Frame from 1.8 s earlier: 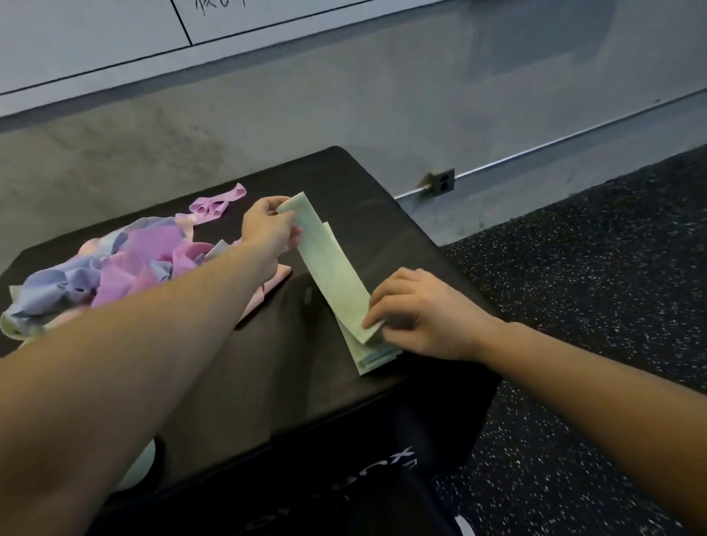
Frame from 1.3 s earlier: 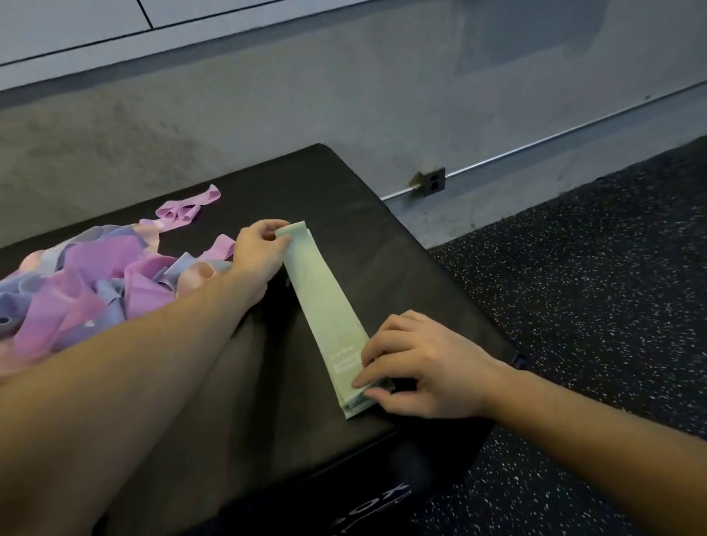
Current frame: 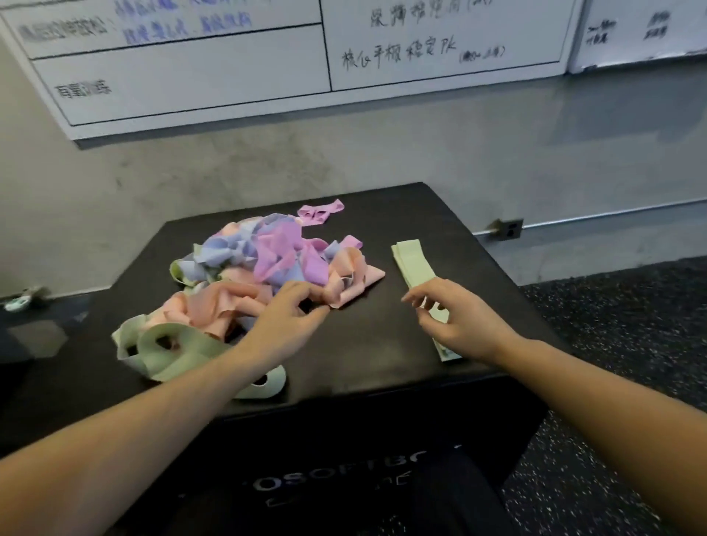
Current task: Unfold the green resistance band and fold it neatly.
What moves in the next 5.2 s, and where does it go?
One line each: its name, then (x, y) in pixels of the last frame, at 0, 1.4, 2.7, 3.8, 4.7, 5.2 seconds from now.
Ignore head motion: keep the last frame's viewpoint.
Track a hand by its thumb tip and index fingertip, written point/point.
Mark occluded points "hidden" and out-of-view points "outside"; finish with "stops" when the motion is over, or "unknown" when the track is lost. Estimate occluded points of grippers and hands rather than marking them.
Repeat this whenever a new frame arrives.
green resistance band: (188, 351) (197, 360) (315, 392) (334, 418) (355, 411) (377, 413)
left hand: (326, 309)/(332, 305) (195, 389)/(170, 350) (313, 335)/(325, 336) (274, 255)/(298, 259) (320, 290)/(368, 317) (395, 343)/(398, 323)
right hand: (419, 315)/(403, 305) (269, 344)/(240, 340) (354, 302)/(343, 298) (317, 403)/(335, 361) (357, 314)/(371, 301) (364, 250)/(374, 255)

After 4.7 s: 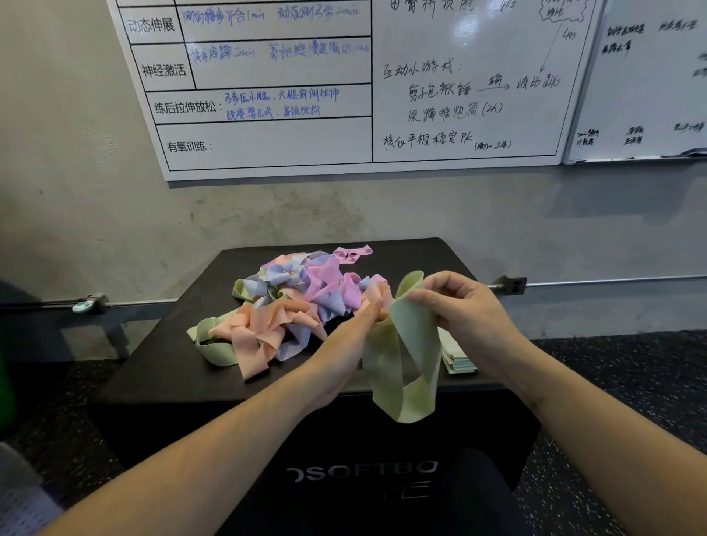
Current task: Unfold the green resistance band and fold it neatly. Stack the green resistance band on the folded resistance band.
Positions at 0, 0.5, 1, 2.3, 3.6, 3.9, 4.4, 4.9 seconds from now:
green resistance band: (407, 345) (418, 346) (421, 338) (447, 319) (448, 318) (448, 323) (453, 318) (432, 293)
left hand: (382, 292)/(407, 312) (424, 326)/(427, 314) (415, 309)/(423, 302) (420, 275)/(418, 269) (420, 283)/(419, 279) (420, 287)/(418, 279) (424, 286)/(426, 280) (348, 308)/(353, 304)
right hand: (411, 296)/(415, 295) (413, 268)/(419, 271) (431, 290)/(421, 263) (471, 363)/(471, 350) (465, 357)/(460, 356) (464, 358)/(461, 357) (473, 341)/(466, 335) (417, 323)/(407, 314)

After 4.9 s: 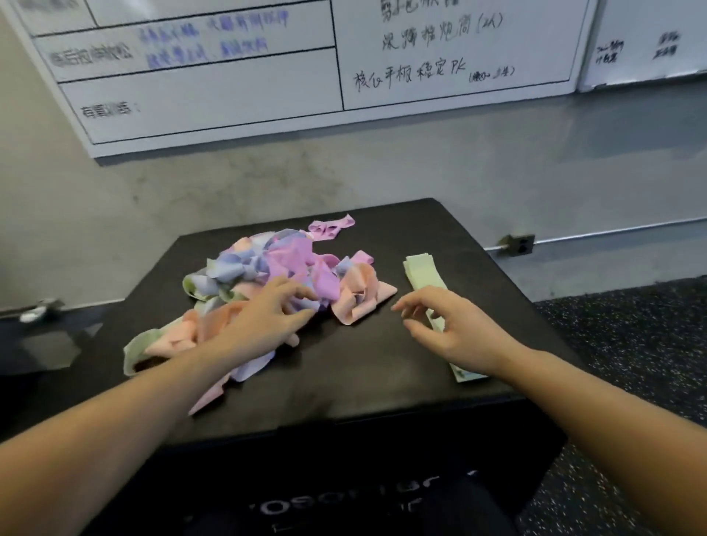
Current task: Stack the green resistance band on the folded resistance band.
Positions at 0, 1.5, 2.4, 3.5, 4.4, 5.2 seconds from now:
green resistance band: (138, 349) (127, 370) (225, 286) (334, 375) (333, 446) (345, 487)
left hand: (315, 310)/(320, 304) (98, 365)/(99, 371) (237, 346)/(194, 304) (348, 323)/(360, 324) (294, 324)/(310, 311) (327, 357)/(284, 356)
right hand: (409, 326)/(396, 315) (128, 366)/(133, 367) (208, 228)/(204, 219) (361, 293)/(349, 253) (360, 358)/(338, 303) (334, 308)/(329, 312)

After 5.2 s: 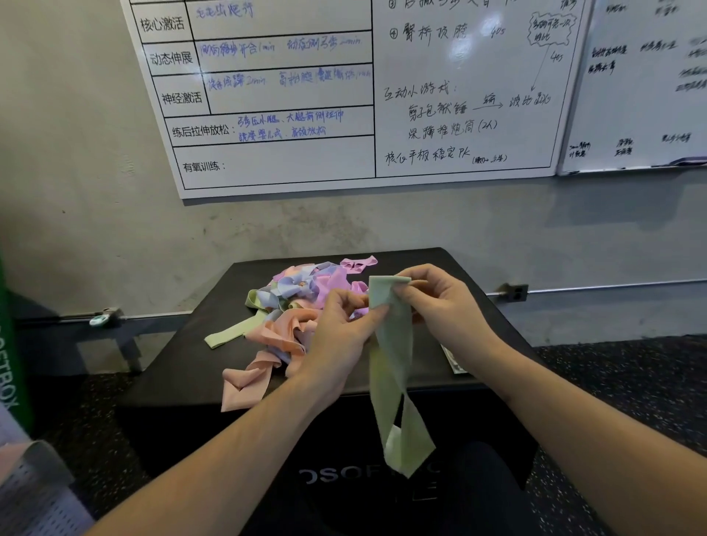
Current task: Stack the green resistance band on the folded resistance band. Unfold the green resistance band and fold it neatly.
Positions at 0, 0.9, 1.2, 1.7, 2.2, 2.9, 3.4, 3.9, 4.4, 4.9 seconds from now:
green resistance band: (393, 370) (373, 352) (372, 360) (384, 356) (394, 350) (450, 317) (443, 323) (447, 327) (429, 304) (429, 304)
left hand: (389, 307)/(367, 307) (331, 299)/(333, 295) (318, 306)/(321, 310) (332, 321)/(339, 325) (339, 319)/(344, 313) (413, 289)/(415, 283) (424, 294)/(422, 290) (425, 291)/(421, 284) (373, 316)/(379, 309) (293, 373)/(291, 353)
right hand: (396, 282)/(394, 283) (403, 373)/(407, 373) (423, 412)/(419, 398) (451, 362)/(450, 335) (422, 406)/(423, 372) (510, 350)/(498, 342) (469, 356)/(462, 353) (468, 355)/(460, 345) (429, 331)/(416, 326) (321, 323)/(307, 319)

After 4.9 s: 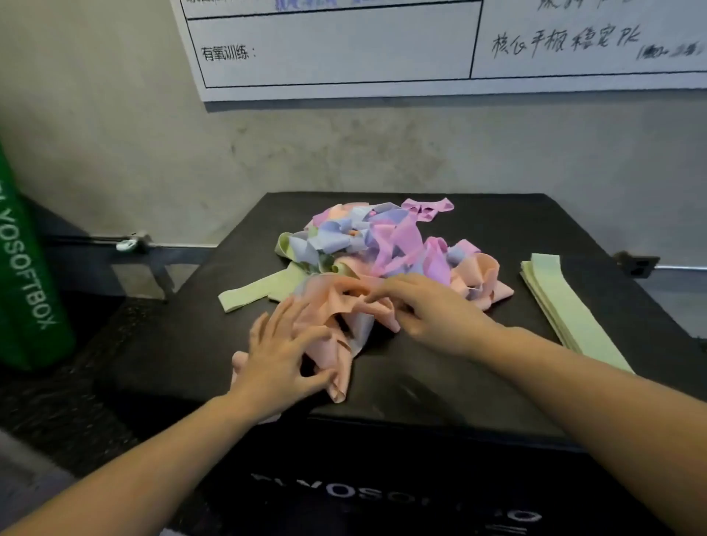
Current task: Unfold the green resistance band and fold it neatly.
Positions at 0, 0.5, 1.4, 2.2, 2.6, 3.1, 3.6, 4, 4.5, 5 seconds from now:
green resistance band: (340, 269) (330, 275) (380, 265) (407, 270) (399, 261) (475, 287) (468, 302) (507, 344) (580, 386) (602, 486)
left hand: (334, 376)/(332, 340) (334, 353)/(325, 307) (333, 305)/(328, 278) (344, 295)/(347, 246) (340, 295)/(338, 272) (351, 291)/(341, 242) (471, 302)/(434, 262) (475, 332)/(472, 300) (511, 382)/(490, 365) (623, 298)/(531, 312)
right hand: (386, 308)/(364, 299) (343, 283)/(334, 275) (390, 257)/(416, 260) (416, 281)/(431, 262) (442, 233)/(434, 237) (463, 244)/(441, 248) (455, 242)/(436, 247) (496, 249)/(472, 251) (600, 283)/(602, 306) (584, 370)/(543, 273)

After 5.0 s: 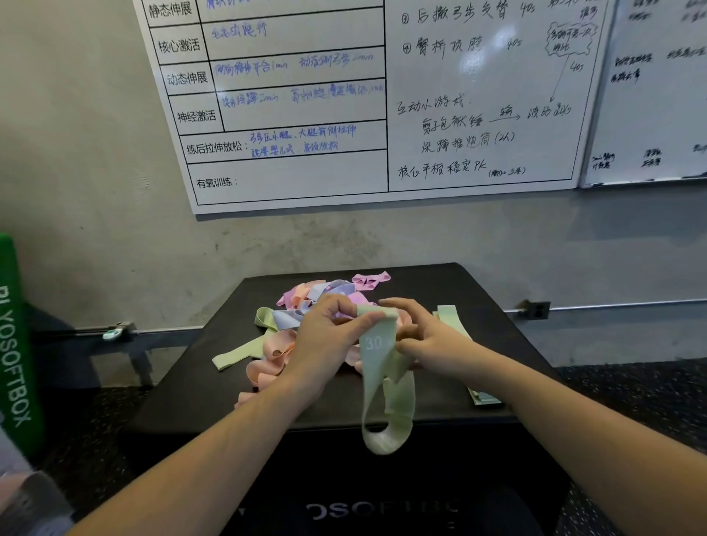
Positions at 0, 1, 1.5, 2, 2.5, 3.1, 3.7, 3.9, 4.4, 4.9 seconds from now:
green resistance band: (384, 376) (397, 367) (389, 363) (396, 378) (373, 360) (422, 351) (466, 338) (470, 335) (466, 350) (470, 341)
left hand: (385, 311)/(360, 320) (390, 329)/(397, 327) (357, 314)/(371, 313) (345, 314)/(352, 306) (313, 315)/(328, 309) (371, 327)/(386, 321) (434, 306)/(432, 300) (442, 302)/(440, 296) (440, 316)/(437, 306) (439, 315)/(438, 306)
right hand: (396, 346)/(373, 308) (396, 308)/(393, 310) (398, 407)/(406, 387) (420, 384)/(431, 400) (438, 395)/(429, 375) (482, 399)/(481, 391) (519, 373)/(513, 367) (503, 368)/(494, 362) (484, 387)/(480, 384) (494, 365)/(485, 361)

